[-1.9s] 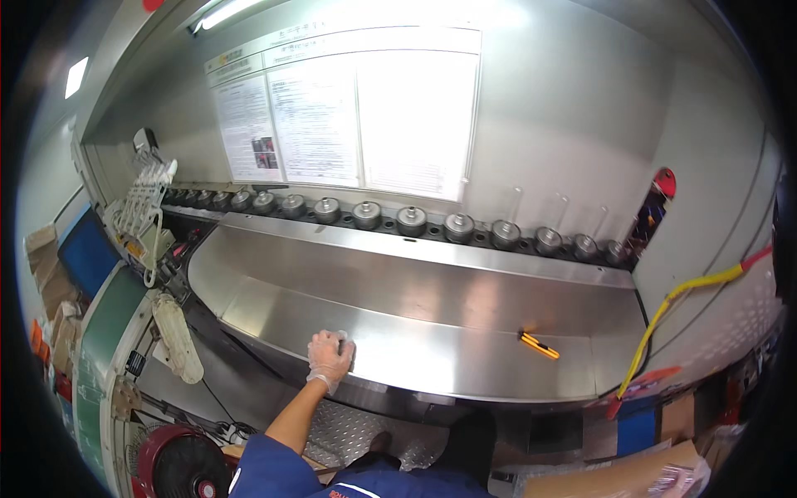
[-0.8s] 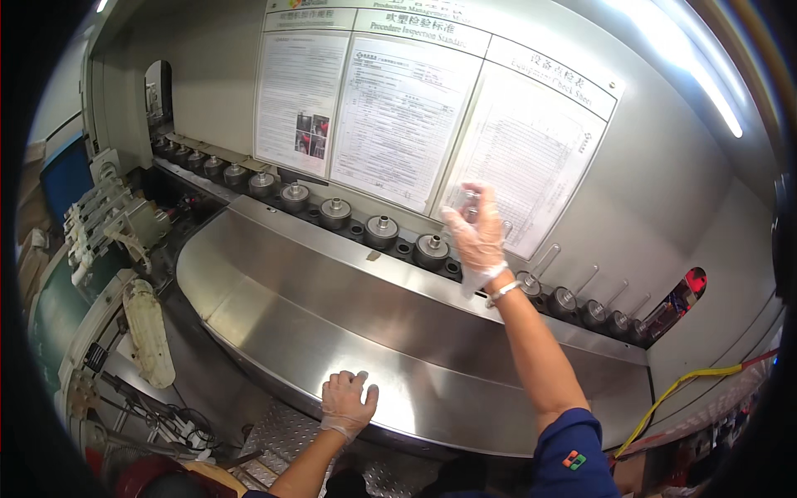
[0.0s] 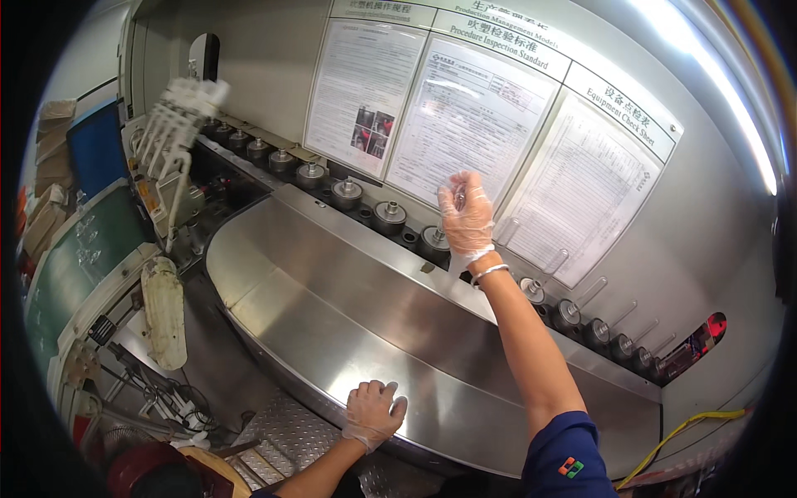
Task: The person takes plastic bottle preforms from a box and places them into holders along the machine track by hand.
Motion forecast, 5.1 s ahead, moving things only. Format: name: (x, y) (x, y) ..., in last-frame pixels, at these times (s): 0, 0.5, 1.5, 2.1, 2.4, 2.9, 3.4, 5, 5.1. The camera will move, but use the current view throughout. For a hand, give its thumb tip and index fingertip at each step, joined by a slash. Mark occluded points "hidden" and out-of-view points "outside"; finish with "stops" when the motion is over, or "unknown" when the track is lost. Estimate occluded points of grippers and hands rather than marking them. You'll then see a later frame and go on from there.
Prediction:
bunch of clear plastic preforms: (458, 198) (423, 174) (564, 367) hidden hidden hidden hidden hidden hidden
bunch of clear plastic preforms: hidden hidden hidden hidden outside outside outside (473, 408) (471, 356)
bunch of clear plastic preforms: hidden hidden hidden hidden hidden hidden hidden (568, 361) (577, 279)
left hand: (402, 402)/(394, 385) (404, 404)/(394, 389) (401, 394)/(394, 383) (395, 383)/(379, 369) (389, 382)/(372, 366) (384, 375)/(364, 365) (380, 376)/(365, 373) (490, 413)/(487, 410) (484, 364)/(485, 353)
right hand: (443, 190)/(454, 178) (397, 160)/(411, 164) (549, 378)/(563, 355) unknown

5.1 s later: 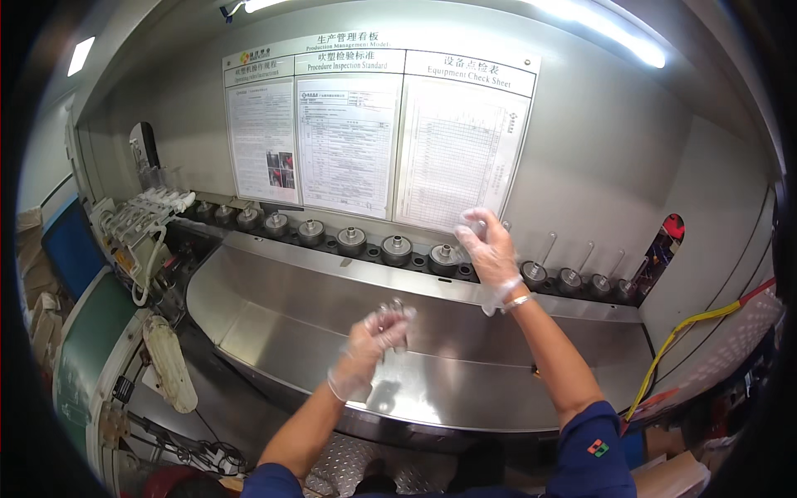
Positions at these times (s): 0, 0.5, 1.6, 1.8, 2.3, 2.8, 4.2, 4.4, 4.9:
bunch of clear plastic preforms: (394, 324) (338, 212) (301, 202) hidden hidden hidden hidden hidden hidden
bunch of clear plastic preforms: (474, 232) (459, 208) (389, 219) hidden hidden hidden hidden hidden hidden
bunch of clear plastic preforms: hidden hidden hidden hidden hidden hidden hidden (632, 494) (518, 464)
left hand: (405, 328)/(408, 319) (354, 213)/(350, 204) (321, 203)/(300, 204) (324, 210)/(299, 193) (362, 249)/(353, 223) (505, 325)/(502, 311) (536, 436)/(535, 422) (579, 492)/(589, 470) (526, 467)/(532, 469)
right hand: (459, 234)/(465, 220) (451, 221)/(455, 202) (386, 227)/(387, 209) (392, 228)/(392, 210) (498, 387)/(521, 364) unknown

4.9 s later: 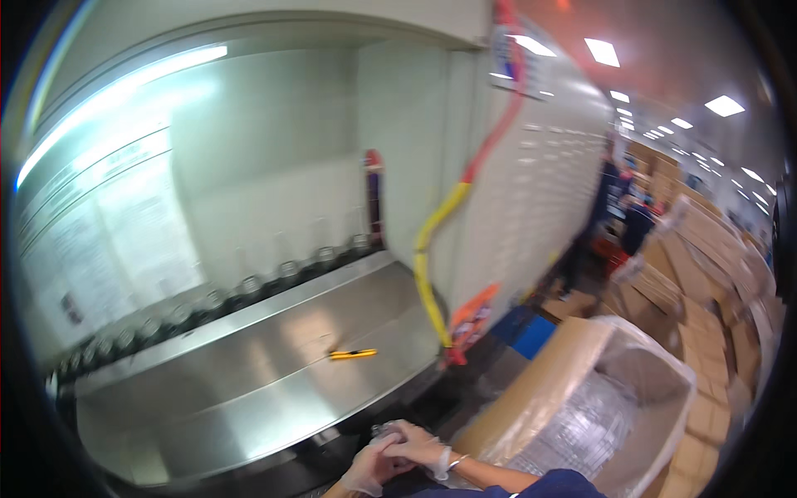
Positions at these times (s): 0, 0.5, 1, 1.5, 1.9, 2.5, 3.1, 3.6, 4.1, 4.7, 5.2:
bunch of clear plastic preforms: (387, 438) (344, 444) (297, 458) (266, 460) (139, 396) (116, 323) (101, 319) (107, 319) hidden hidden hidden
bunch of clear plastic preforms: hidden hidden hidden (303, 400) (181, 281) (188, 275) (161, 294) (161, 292) hidden hidden hidden
left hand: (394, 438)/(406, 435) (348, 435)/(353, 442) (304, 456)/(308, 457) (266, 455)/(271, 452) (145, 391)/(139, 386) (124, 317)/(120, 312) (111, 310)/(101, 308) (116, 307)/(109, 309) (105, 341)/(101, 331) (241, 326)/(245, 305) (315, 339)/(315, 334)
right hand: (383, 450)/(386, 428) (360, 439)/(353, 437) (328, 403)/(325, 410) (289, 387)/(285, 382) (175, 291)/(172, 274) (183, 279)/(186, 265) (154, 305)/(166, 302) (155, 302)/(163, 298) (219, 377)/(207, 341) (618, 443)/(619, 425) (617, 443)/(617, 441)

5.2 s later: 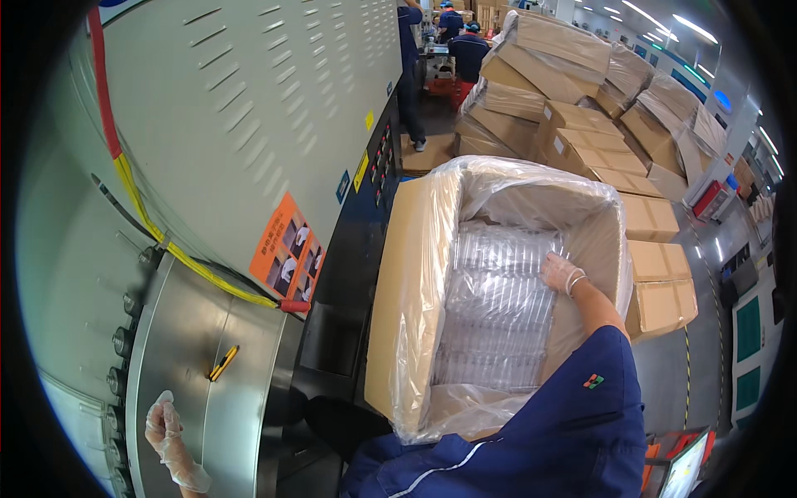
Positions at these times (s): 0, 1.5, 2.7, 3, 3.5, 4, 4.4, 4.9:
bunch of clear plastic preforms: (549, 263) (353, 427) (338, 437) (342, 435) (324, 422) (304, 445) (288, 437) (239, 486)
bunch of clear plastic preforms: hidden (469, 250) (443, 296) (453, 322) (465, 302) (333, 409) (303, 405) (216, 459)
left hand: (168, 404)/(168, 397) (361, 422)/(368, 405) (344, 430)/(351, 415) (349, 430)/(355, 414) (359, 418)/(342, 408) (338, 433)/(310, 433) (303, 424)/(289, 429) (241, 471)/(244, 473)
right hand: (549, 278)/(548, 275) (461, 263)/(458, 257) (438, 303)/(439, 296) (441, 325)/(443, 317) (466, 289)/(469, 296) (326, 421)/(333, 435) (303, 404)/(294, 398) (216, 463)/(205, 454)

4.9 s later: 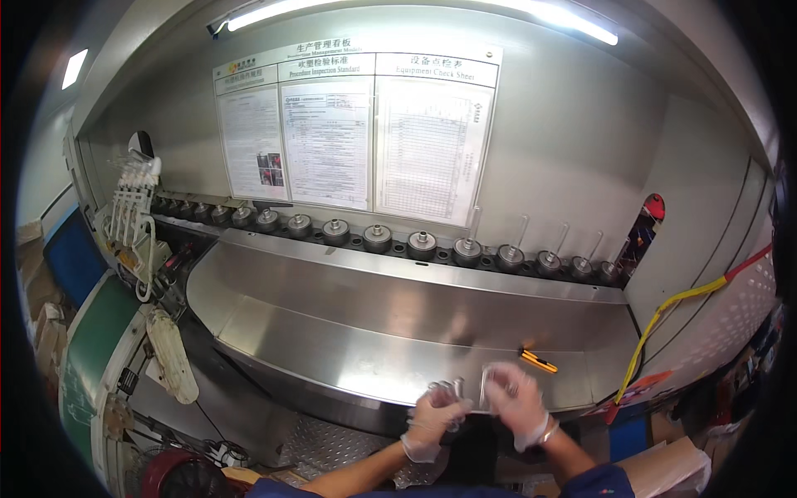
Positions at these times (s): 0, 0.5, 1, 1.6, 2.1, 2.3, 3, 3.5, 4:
bunch of clear plastic preforms: (446, 401) (371, 351) (364, 333) (358, 316) (348, 192) (347, 195) (304, 191) (268, 184) (263, 175)
bunch of clear plastic preforms: (491, 386) (444, 215) (389, 202) hidden hidden hidden hidden hidden hidden
left hand: (469, 404)/(460, 403) (390, 350)/(389, 350) (383, 332)/(384, 332) (385, 334)/(376, 313) (329, 344)/(319, 339) (328, 351)/(321, 346) stops
right hand: (487, 386)/(489, 372) (433, 215)/(440, 205) (364, 199)/(389, 207) (343, 323)/(344, 304) (334, 194)/(346, 185) (336, 198)/(347, 188) (297, 189)/(301, 187) (257, 179)/(262, 178) (256, 180)/(257, 165)

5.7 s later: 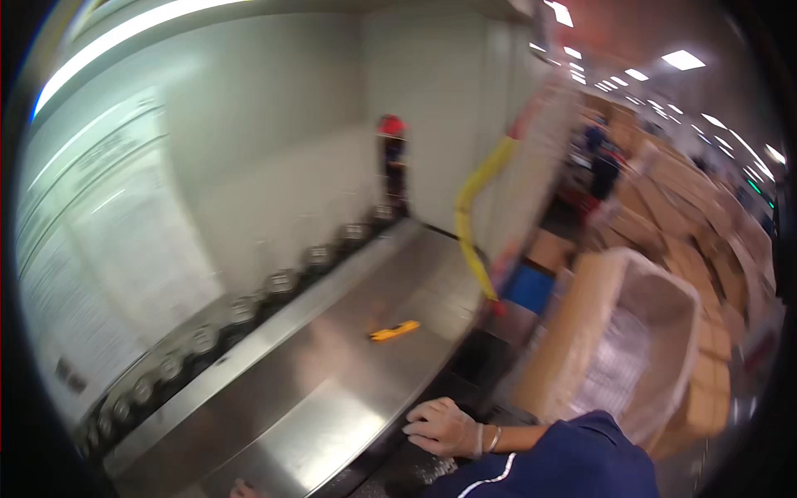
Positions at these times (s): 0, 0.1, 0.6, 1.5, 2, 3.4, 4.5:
bunch of clear plastic preforms: hidden hidden (639, 368) (640, 331) (574, 387) (561, 412) (552, 417)
left hand: (260, 494)/(240, 480) (252, 493)/(237, 478) (280, 462)/(262, 457) (399, 438)/(383, 425) (581, 386)/(581, 383) (553, 392)/(556, 395) (546, 395)/(551, 397)
right hand: (415, 440)/(410, 432) (478, 414)/(474, 405) (632, 381)/(631, 368) (629, 341)/(638, 335) (569, 410)/(577, 364) (654, 337)/(656, 335) (657, 341)/(658, 339)

